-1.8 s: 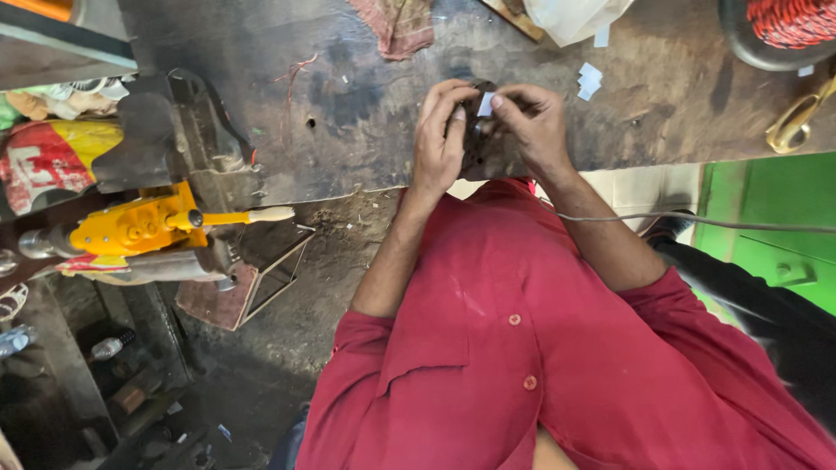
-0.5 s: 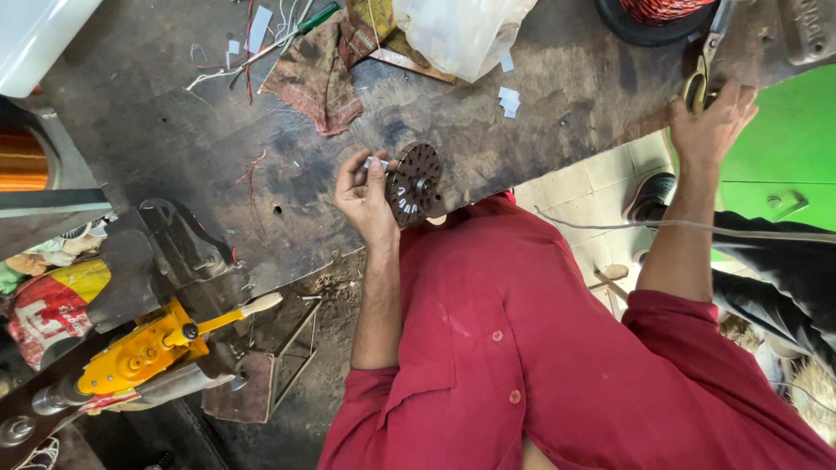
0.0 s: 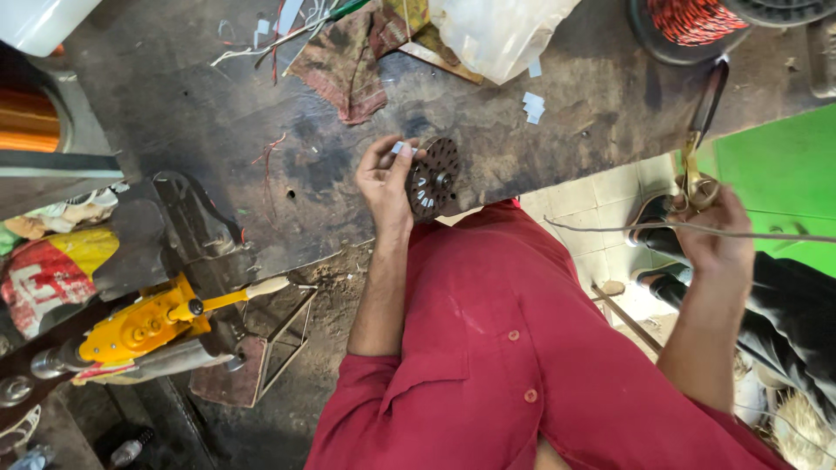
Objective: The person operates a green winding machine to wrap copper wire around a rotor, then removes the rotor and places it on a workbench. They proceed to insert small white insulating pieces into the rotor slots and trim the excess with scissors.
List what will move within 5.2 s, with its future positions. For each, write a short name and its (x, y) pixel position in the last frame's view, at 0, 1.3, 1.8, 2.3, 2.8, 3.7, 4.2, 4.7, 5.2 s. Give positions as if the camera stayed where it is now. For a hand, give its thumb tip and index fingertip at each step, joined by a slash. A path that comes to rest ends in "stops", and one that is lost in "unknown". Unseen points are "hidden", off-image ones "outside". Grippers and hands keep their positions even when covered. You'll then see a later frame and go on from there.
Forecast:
large brass-handled scissors: (694, 144) (473, 193) (470, 196) (472, 197) (476, 194) (459, 114) stops
small white insulating piece: (401, 149) (405, 140) (409, 144) (411, 144) (409, 146) (452, 161) (443, 161) (442, 145) (435, 144)
left hand: (407, 148)/(400, 136) (412, 145)/(406, 128) (416, 149)/(409, 136) (419, 150)/(413, 135) (420, 149)/(416, 133) (440, 163)/(435, 144) (423, 160)/(433, 146) (424, 163)/(421, 136) (427, 161)/(397, 127)
right hand: (716, 191)/(707, 184) (537, 195)/(512, 221) (529, 202)/(510, 224) (515, 217)/(512, 225) (514, 221)/(520, 225) (454, 158)/(447, 139) (449, 168)/(447, 154) (447, 150)/(449, 148) (440, 147)/(447, 146)

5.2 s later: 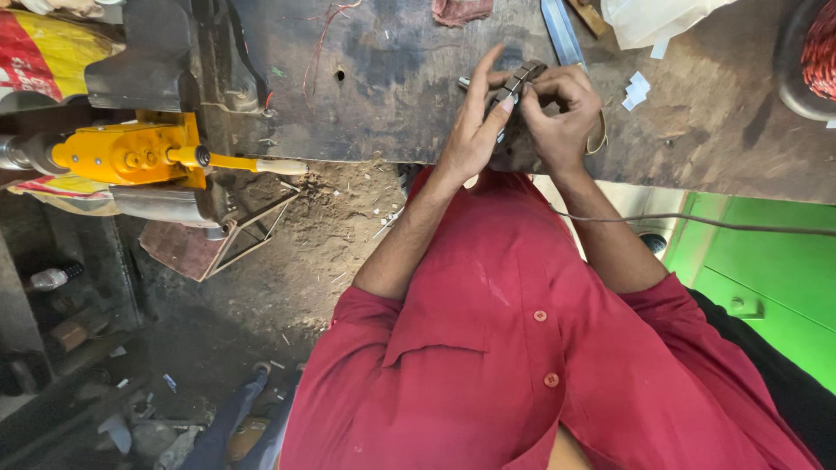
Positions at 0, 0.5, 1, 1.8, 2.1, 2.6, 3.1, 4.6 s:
dark round slotted rotor: (516, 107) (516, 110) (522, 110) (518, 114) (530, 114) (531, 110) (490, 124) (490, 124)
large brass-handled scissors: (570, 55) (570, 55) (570, 55) (570, 55) (570, 55) (570, 55) (581, 73) (544, 180)
small white insulating piece: (636, 93) (636, 93) (636, 93) (640, 92) (642, 91) (577, 122) (521, 117) (495, 93)
left hand: (511, 101)/(497, 47) (506, 108)/(492, 53) (501, 110)/(489, 58) (503, 105)/(499, 62) (509, 99)/(524, 76) (528, 110)/(528, 72) (514, 121)/(522, 98) (499, 100)/(497, 86)
right hand: (529, 91)/(537, 92) (526, 97)/(542, 80) (521, 99)/(527, 68) (589, 87)/(594, 65) (634, 100)/(643, 92) (583, 128)/(587, 128) (581, 133)/(587, 111) (620, 214)/(558, 221)

